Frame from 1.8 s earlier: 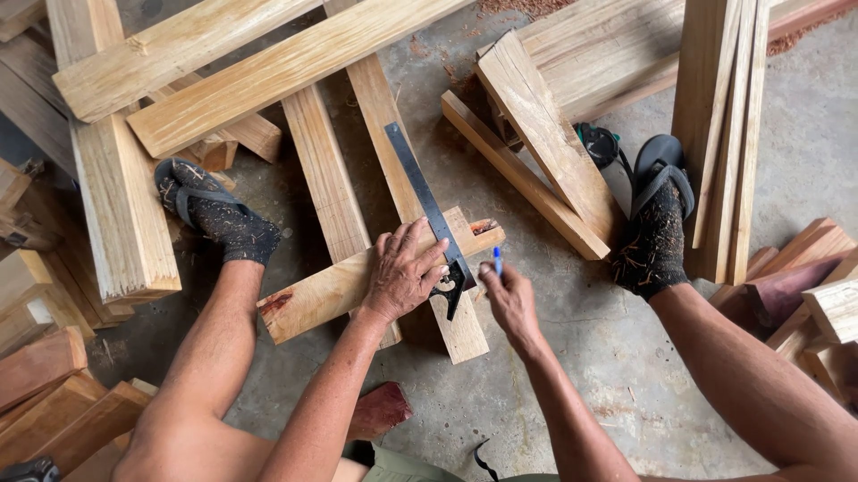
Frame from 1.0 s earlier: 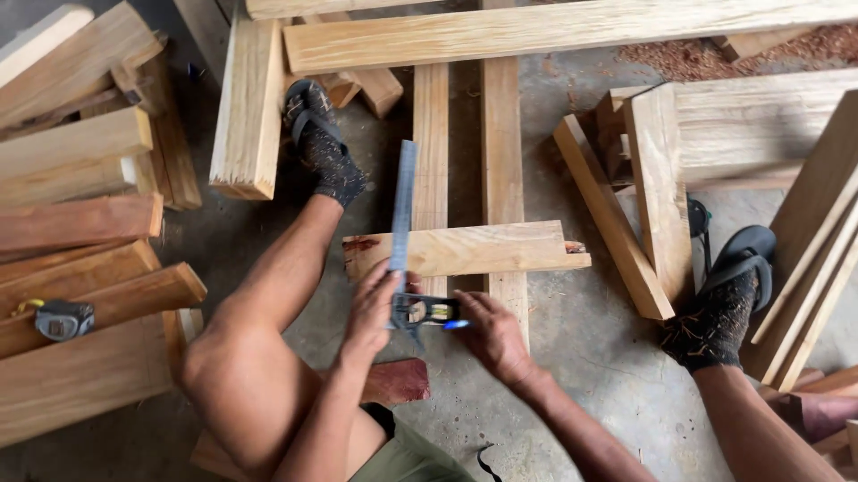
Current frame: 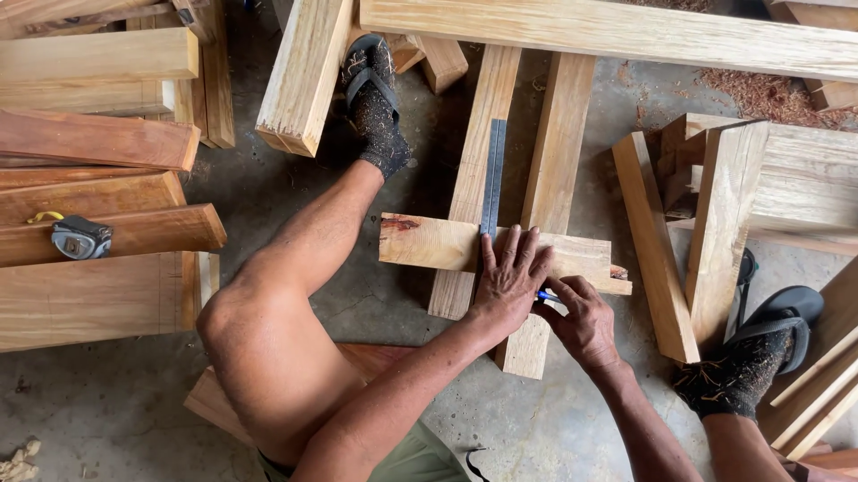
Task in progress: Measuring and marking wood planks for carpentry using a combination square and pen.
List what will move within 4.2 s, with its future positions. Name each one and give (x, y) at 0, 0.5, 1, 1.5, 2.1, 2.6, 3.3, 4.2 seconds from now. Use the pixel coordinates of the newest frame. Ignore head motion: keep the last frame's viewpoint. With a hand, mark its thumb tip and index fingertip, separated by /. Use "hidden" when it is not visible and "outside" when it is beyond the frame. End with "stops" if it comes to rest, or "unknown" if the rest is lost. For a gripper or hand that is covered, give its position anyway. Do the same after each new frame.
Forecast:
combination square: (489, 214) (490, 211) (493, 213) (494, 199) (496, 193) (498, 184) (501, 170) (366, 229)
blue pen: (546, 296) (548, 293) (570, 235) (480, 228) (481, 215) (500, 198) (494, 212) (572, 275)
short pale plank with a dark red end mark: (495, 249) (494, 248) (497, 249) (494, 251) (497, 250) (498, 250) (500, 253) (545, 278)
left hand: (533, 284)/(549, 244) (536, 287)/(552, 245) (530, 281)/(557, 250) (547, 273)/(554, 240) (555, 263)/(542, 230) (545, 277)/(555, 240) (544, 277)/(560, 244) (376, 244)/(368, 232)
right hand: (534, 307)/(545, 279) (534, 305)/(543, 273) (557, 239)/(546, 236) (467, 255)/(485, 249) (471, 240)/(490, 237) (482, 216)/(496, 213) (487, 203)/(483, 200) (547, 318)/(546, 276)

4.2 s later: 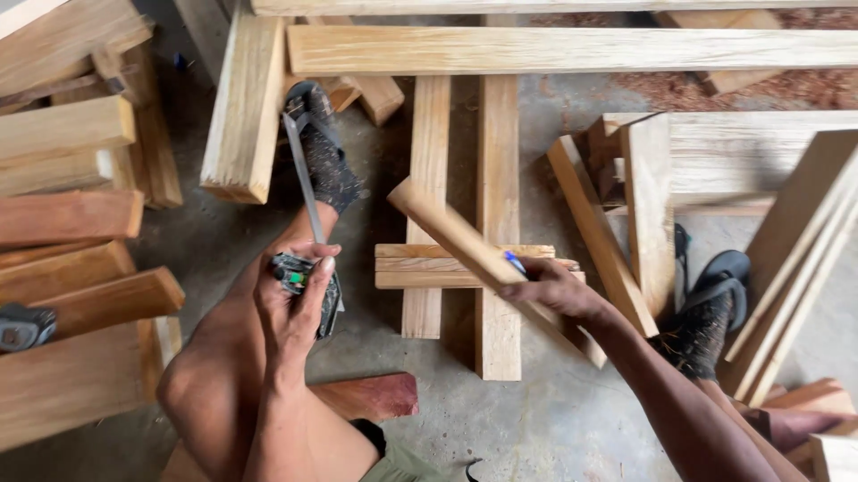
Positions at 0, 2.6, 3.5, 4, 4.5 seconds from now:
combination square: (314, 248) (446, 291) (599, 334) (561, 317) (519, 306)
blue pen: (515, 262) hidden (617, 440) (594, 418) (561, 375)
short orange-grained plank with a dark knot: (456, 252) (456, 252) (429, 254) (431, 265) (438, 270)
short tan plank with reddish patches: (463, 273) (463, 273) (438, 278) (443, 277) hidden
left hand: (326, 260)/(317, 250) (449, 338)/(438, 307) (412, 295)/(423, 235) (417, 291)/(428, 262) (390, 309)/(388, 236)

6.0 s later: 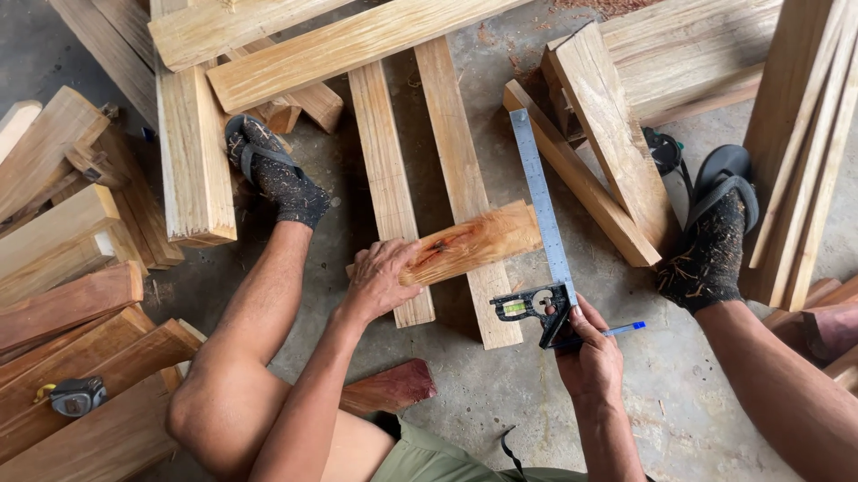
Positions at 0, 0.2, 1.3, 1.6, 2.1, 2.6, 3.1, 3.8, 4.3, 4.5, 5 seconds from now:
combination square: (556, 261) (561, 257) (566, 259) (660, 277) outside outside outside (761, 203) (731, 230) (748, 225) (799, 238)
blue pen: (613, 332) (619, 334) (628, 341) (732, 392) (789, 391) outside outside (834, 323) (814, 344) (825, 343) outside
short orange-grained plank with a dark knot: (449, 252) (452, 251) (451, 254) (458, 252) (490, 258) (431, 243) (419, 243) (461, 240) (470, 216) (470, 205) (464, 240)
left hand: (425, 298)/(420, 245) (406, 292)/(391, 239) (445, 294)/(432, 235) (456, 289)/(447, 232) (441, 257)/(509, 266) (387, 250)/(465, 254) (377, 252)/(449, 245) (420, 264)/(486, 249) (428, 232)/(498, 230) (456, 244)/(466, 219) (447, 281)/(421, 217)
right hand: (578, 311)/(568, 291) (582, 313)/(572, 292) (591, 317)/(582, 295) (685, 351)/(670, 314) outside outside outside/(845, 283) (791, 290)/(743, 243) (768, 321)/(718, 277) (779, 313)/(731, 275) (811, 324)/(769, 280)

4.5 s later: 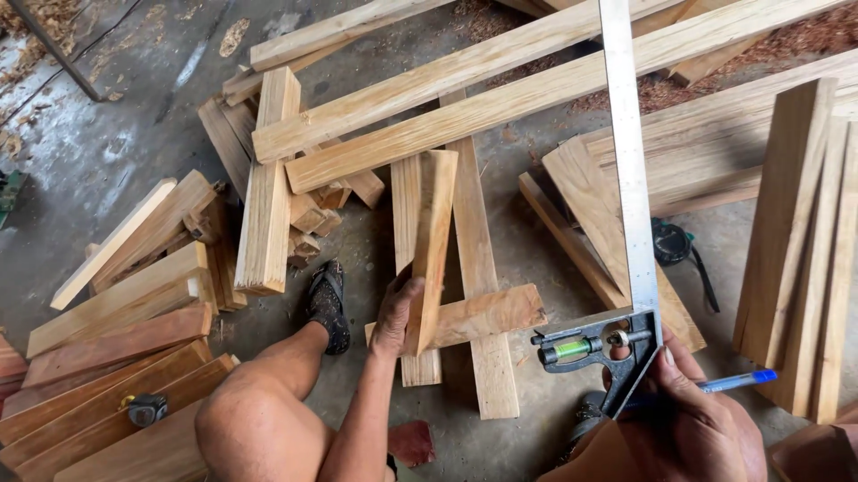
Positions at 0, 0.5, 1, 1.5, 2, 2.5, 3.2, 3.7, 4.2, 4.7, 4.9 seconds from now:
combination square: (641, 274) (682, 287) (585, 269) (493, 264) (440, 298) (446, 296) (454, 292) (451, 291) (453, 287) stops
blue pen: (711, 387) (751, 402) (633, 372) (538, 329) (485, 349) (488, 346) (493, 343) (488, 336) (491, 335) (510, 306) (480, 287)
short orange-grained plank with a dark knot: (430, 250) (440, 284) (435, 294) stops
left hand: (406, 278)/(433, 263) (424, 318)/(404, 261) (377, 269)/(366, 250) (406, 278)/(402, 263) (436, 321)/(426, 280) (436, 329)/(425, 280) (444, 317)/(446, 287) (444, 312)/(450, 293) stops
right hand: (664, 354)/(636, 321) (687, 364)/(669, 326) (595, 332)/(585, 303) (500, 303)/(495, 290) (457, 337)/(455, 325) (462, 333)/(462, 321) (466, 330)/(466, 318) (466, 322)/(463, 310) (468, 321)/(466, 309) (498, 285)/(492, 295) (464, 276)/(467, 274)

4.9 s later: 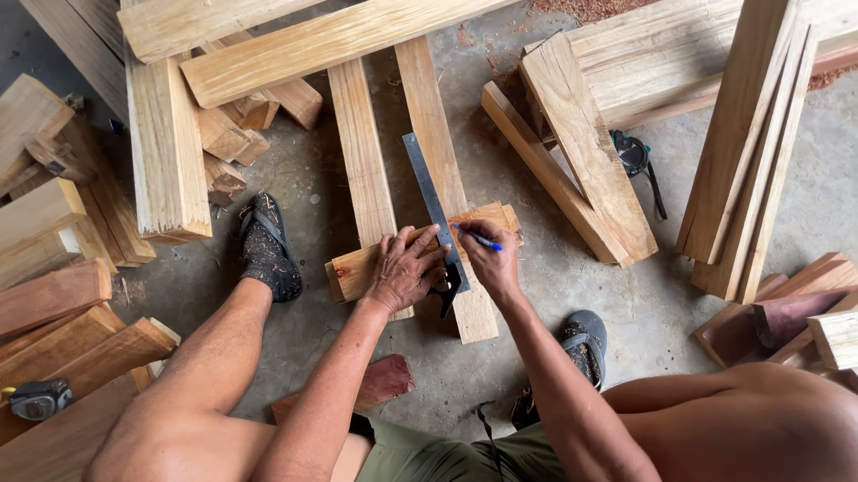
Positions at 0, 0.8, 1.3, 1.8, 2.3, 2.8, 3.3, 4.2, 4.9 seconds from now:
combination square: (445, 238) (452, 240) (456, 236) (458, 234) (457, 231) (462, 232) (448, 229) (349, 248) (370, 209)
blue pen: (483, 241) (501, 269) (493, 270) (495, 265) (494, 228) (505, 251) (477, 260) (436, 236) (425, 265)
left hand: (444, 271)/(448, 250) (446, 268)/(452, 246) (454, 265)/(457, 242) (455, 264)/(460, 241) (458, 262)/(463, 241) (462, 261)/(465, 239) (450, 251)/(450, 226) (356, 245)/(360, 246) (414, 272)/(398, 231)
right hand: (465, 230)/(465, 226) (481, 274)/(482, 274) (476, 270)/(471, 262) (481, 265)/(474, 260) (478, 219)/(477, 211) (490, 257)/(483, 250) (460, 271)/(456, 270) (428, 266)/(427, 228) (430, 285)/(425, 259)

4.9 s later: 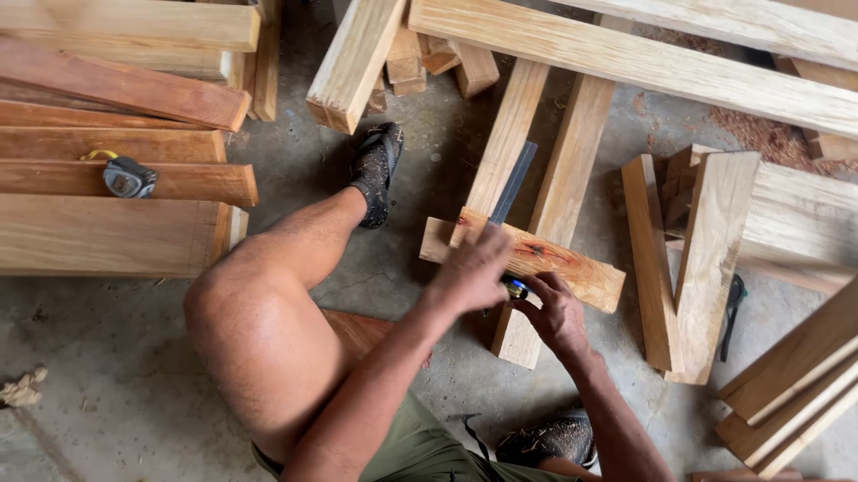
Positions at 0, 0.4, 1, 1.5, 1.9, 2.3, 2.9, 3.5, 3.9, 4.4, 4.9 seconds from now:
blue pen: (517, 285) (522, 284) (527, 284) (528, 289) (529, 289) (538, 279) (486, 218) (489, 193) (545, 236) (522, 277) (523, 280)
left hand: (501, 285)/(511, 244) (510, 282)/(531, 242) (513, 274)/(533, 248) (516, 272)/(533, 246) (514, 272)/(534, 246) (507, 268)/(532, 250) (513, 278)/(527, 256) (513, 276)/(535, 248) (515, 273)/(534, 247) (512, 262)/(525, 235) (510, 261)/(526, 235)
right hand: (512, 304)/(521, 280) (511, 301)/(524, 278) (512, 298)/(523, 273) (514, 296)/(522, 272) (514, 296)/(523, 272) (523, 291)/(533, 267) (480, 225)/(489, 217) (480, 194)/(484, 190) (534, 240)/(535, 241) (509, 291)/(518, 264) (510, 291)/(517, 265)

